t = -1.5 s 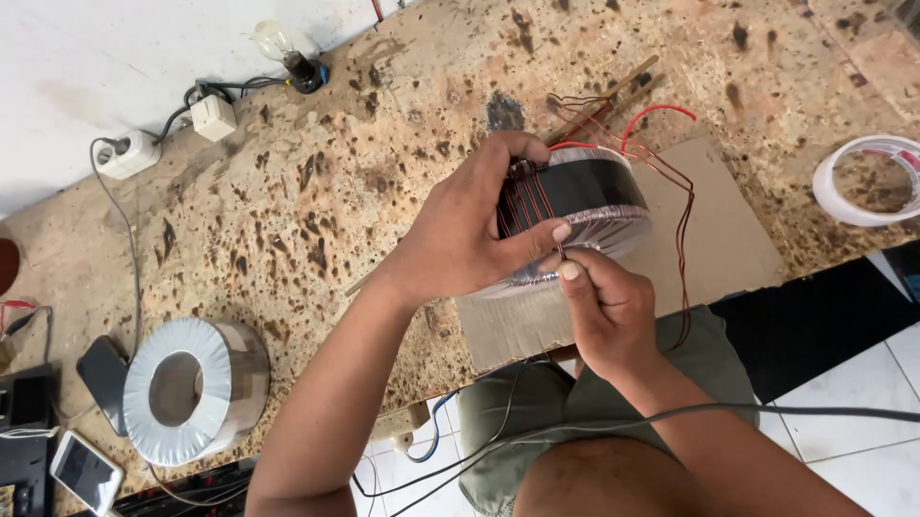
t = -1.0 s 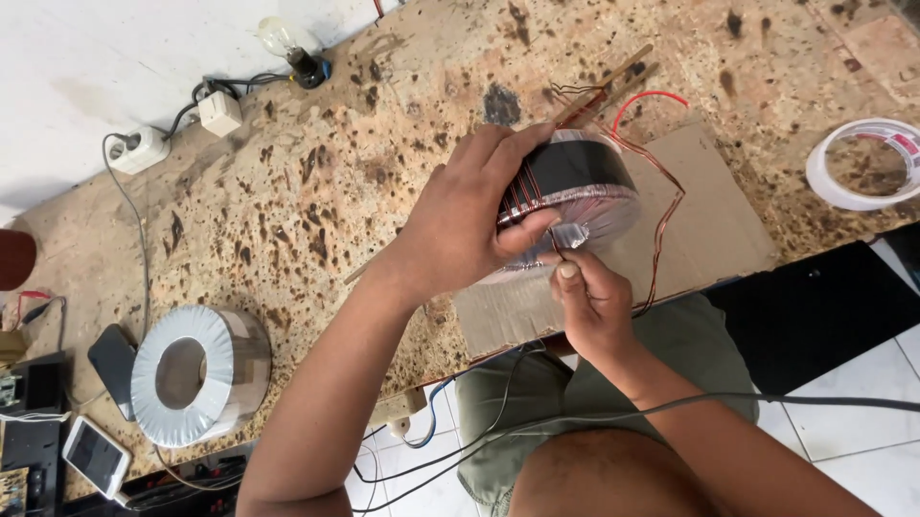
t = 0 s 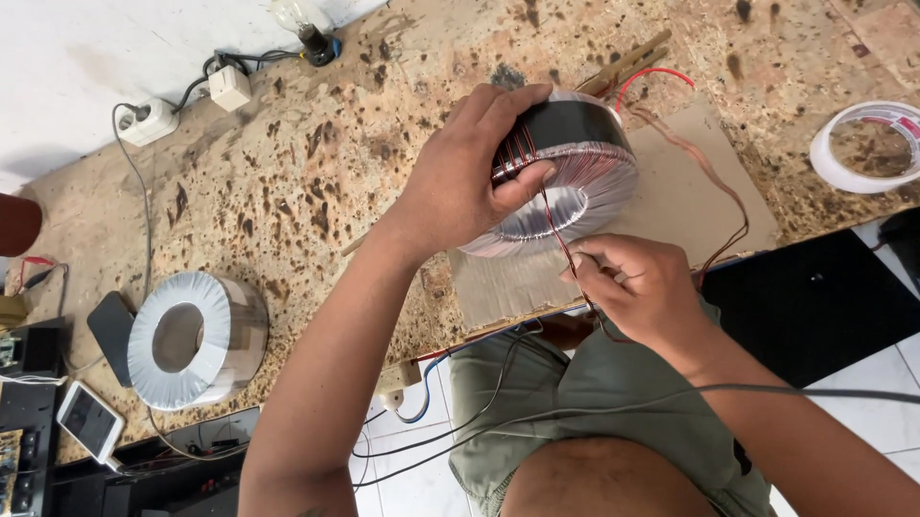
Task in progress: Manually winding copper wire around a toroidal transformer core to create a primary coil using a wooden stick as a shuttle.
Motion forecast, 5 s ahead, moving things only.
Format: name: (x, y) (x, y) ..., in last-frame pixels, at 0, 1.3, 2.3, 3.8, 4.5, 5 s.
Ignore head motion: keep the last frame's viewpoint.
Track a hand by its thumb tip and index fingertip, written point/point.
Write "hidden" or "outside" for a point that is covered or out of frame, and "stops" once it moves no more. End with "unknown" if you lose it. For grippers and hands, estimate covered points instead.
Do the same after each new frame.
toroidal transformer core with black band: (553, 175) (564, 173) (563, 159) (555, 143) (543, 152) (542, 164)
loose length of copper wire: (745, 227) (753, 204) (708, 226) (698, 218) (714, 219) (714, 216)
left hand: (552, 167)/(544, 89) (566, 167)/(556, 90) (555, 166)/(545, 87) (545, 161)/(546, 102) (530, 104)/(534, 108) (481, 99)/(516, 104)
right hand: (581, 261)/(571, 262) (564, 284)/(572, 258) (561, 203)/(548, 198) (556, 256)/(543, 226) (560, 246)/(548, 223) (557, 253)/(534, 230)

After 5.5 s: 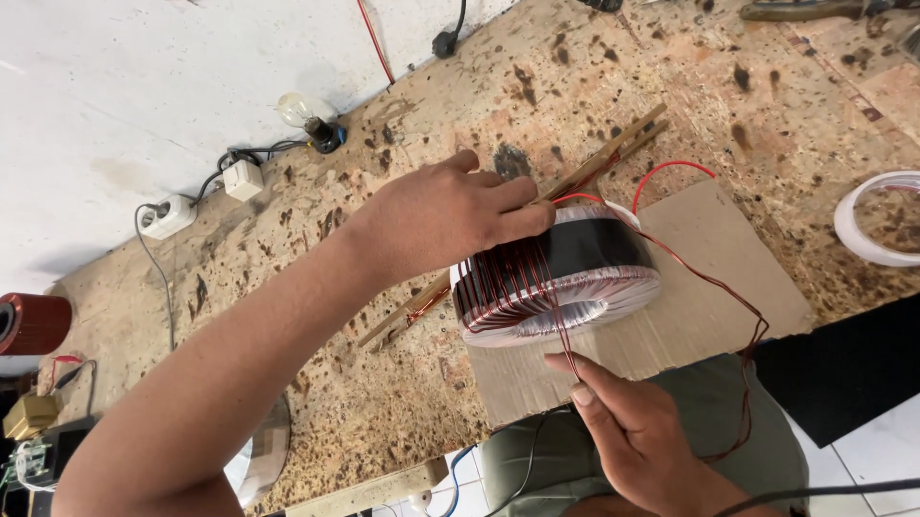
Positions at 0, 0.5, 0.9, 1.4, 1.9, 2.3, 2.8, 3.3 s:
toroidal transformer core with black band: (555, 273) (551, 277) (555, 278) (569, 266) stops
loose length of copper wire: (759, 323) (807, 272) (783, 308) (756, 308) (752, 298) (733, 301) (717, 299) (716, 298)
left hand: (494, 208)/(532, 216) (492, 223)/(543, 214) (492, 220)/(529, 211) (553, 286)/(568, 258) (557, 292)/(551, 271) (563, 291)/(555, 237) (566, 306)/(531, 198) (555, 309)/(520, 211)
right hand: (583, 397)/(556, 355) (607, 370)/(564, 309) (596, 406)/(566, 361) (587, 350)/(558, 326) (579, 336)/(556, 321) (575, 320)/(559, 334) (568, 314)/(551, 317) (637, 406)/(612, 380)

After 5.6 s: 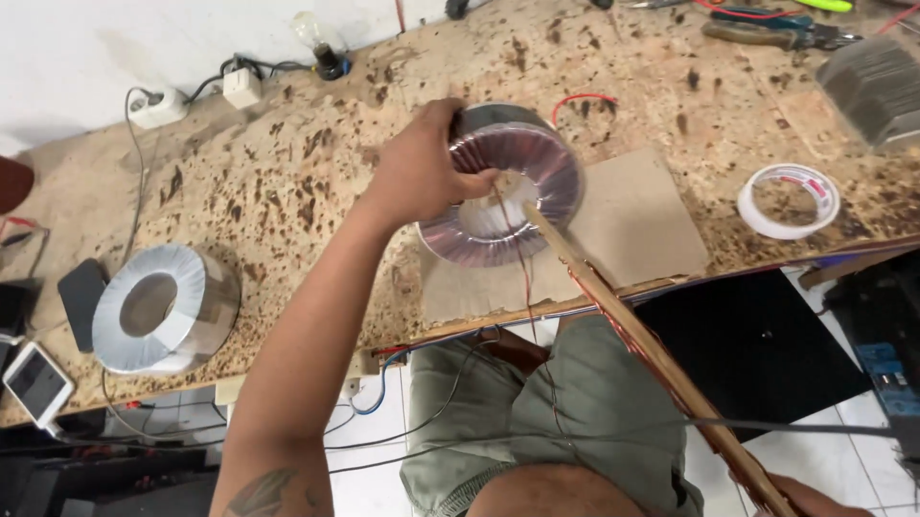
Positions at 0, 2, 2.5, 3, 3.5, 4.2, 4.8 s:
toroidal transformer core with black band: (500, 187) (508, 180) (513, 175) (512, 174) (507, 169) (503, 170) (490, 142)
loose length of copper wire: hidden (477, 63) (513, 75) (509, 72) (492, 58) (486, 49) (502, 129)
left hand: (500, 187)/(465, 110) (505, 215)/(485, 115) (506, 215)/(481, 114) (505, 212)/(482, 111) (496, 206)/(475, 105) (494, 201)/(474, 107) (485, 178)/(468, 97)

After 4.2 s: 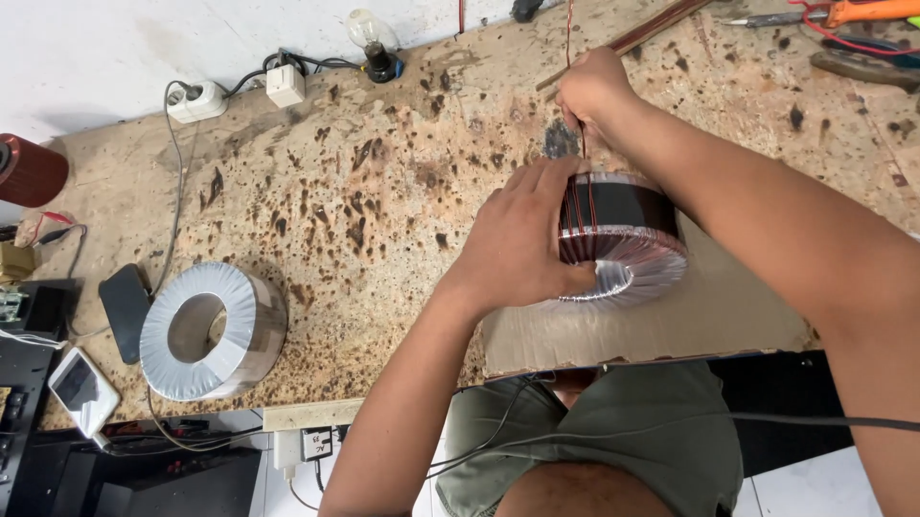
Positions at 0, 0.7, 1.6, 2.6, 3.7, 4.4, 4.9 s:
toroidal transformer core with black band: (612, 240) (604, 212) (613, 246) (603, 262) (601, 255) stops
loose length of copper wire: (572, 72) (578, 158) hidden (648, 88) (647, 80) (691, 92) (693, 101)
left hand: (598, 273)/(582, 164) (593, 250)/(581, 158) (602, 254)/(595, 168) (598, 258)/(590, 172) stops
right hand: (566, 91)/(556, 99) (547, 53)/(528, 52) unknown

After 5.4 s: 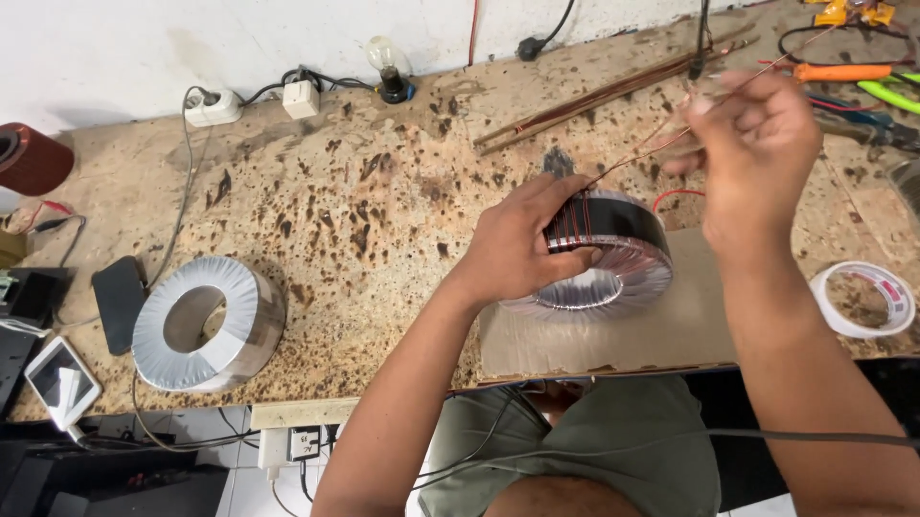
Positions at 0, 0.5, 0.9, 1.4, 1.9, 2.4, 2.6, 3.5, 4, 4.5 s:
toroidal transformer core with black band: (597, 253) (598, 253) (598, 249) (600, 254) (596, 250) (594, 249) (594, 244) (586, 247) (579, 248) (590, 247)
loose length of copper wire: (683, 126) (668, 144) (668, 121) (671, 139) (651, 136) (640, 131) (640, 127) (681, 98) (682, 95) (671, 93)
left hand: (593, 254)/(591, 177) (592, 255)/(587, 180) (595, 262)/(586, 182) (597, 254)/(589, 178) (592, 256)/(587, 179) (593, 254)/(583, 179) (596, 256)/(580, 184) (578, 178)/(593, 179) (578, 183)/(598, 186) (581, 250)/(589, 180)
right hand: (690, 97)/(720, 87) (710, 101)/(709, 74) unknown

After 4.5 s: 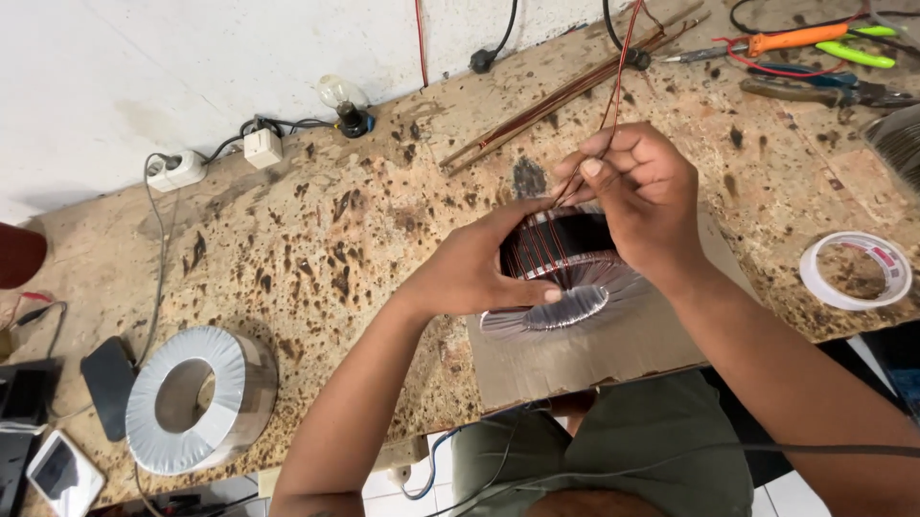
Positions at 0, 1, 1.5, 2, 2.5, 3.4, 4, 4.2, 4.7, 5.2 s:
toroidal transformer core with black band: (563, 270) (599, 298) (609, 350) (619, 324) (604, 325) (593, 304) (579, 341) (577, 343) (558, 342) (570, 337)
loose length of copper wire: (615, 108) (663, 134) (653, 170) (665, 154) (607, 160) (633, 153) (683, 217) (680, 210) (666, 233) (660, 187)
left hand: (554, 276)/(551, 200) (604, 326)/(563, 252) (610, 403)/(589, 330) (611, 376)/(591, 283) (606, 366)/(579, 277) (596, 350)/(563, 263) (597, 375)/(538, 301) (591, 376)/(537, 309) (579, 393)/(506, 329) (579, 389)/(526, 277)
right hand: (593, 158)/(593, 149) (646, 198)/(625, 197) (658, 228)/(630, 230) (656, 189)/(667, 123) (610, 245)/(626, 238) (603, 250)/(613, 237) (622, 293)/(617, 282) (618, 301)/(610, 287) (617, 324)/(604, 298) (597, 277)/(592, 268)

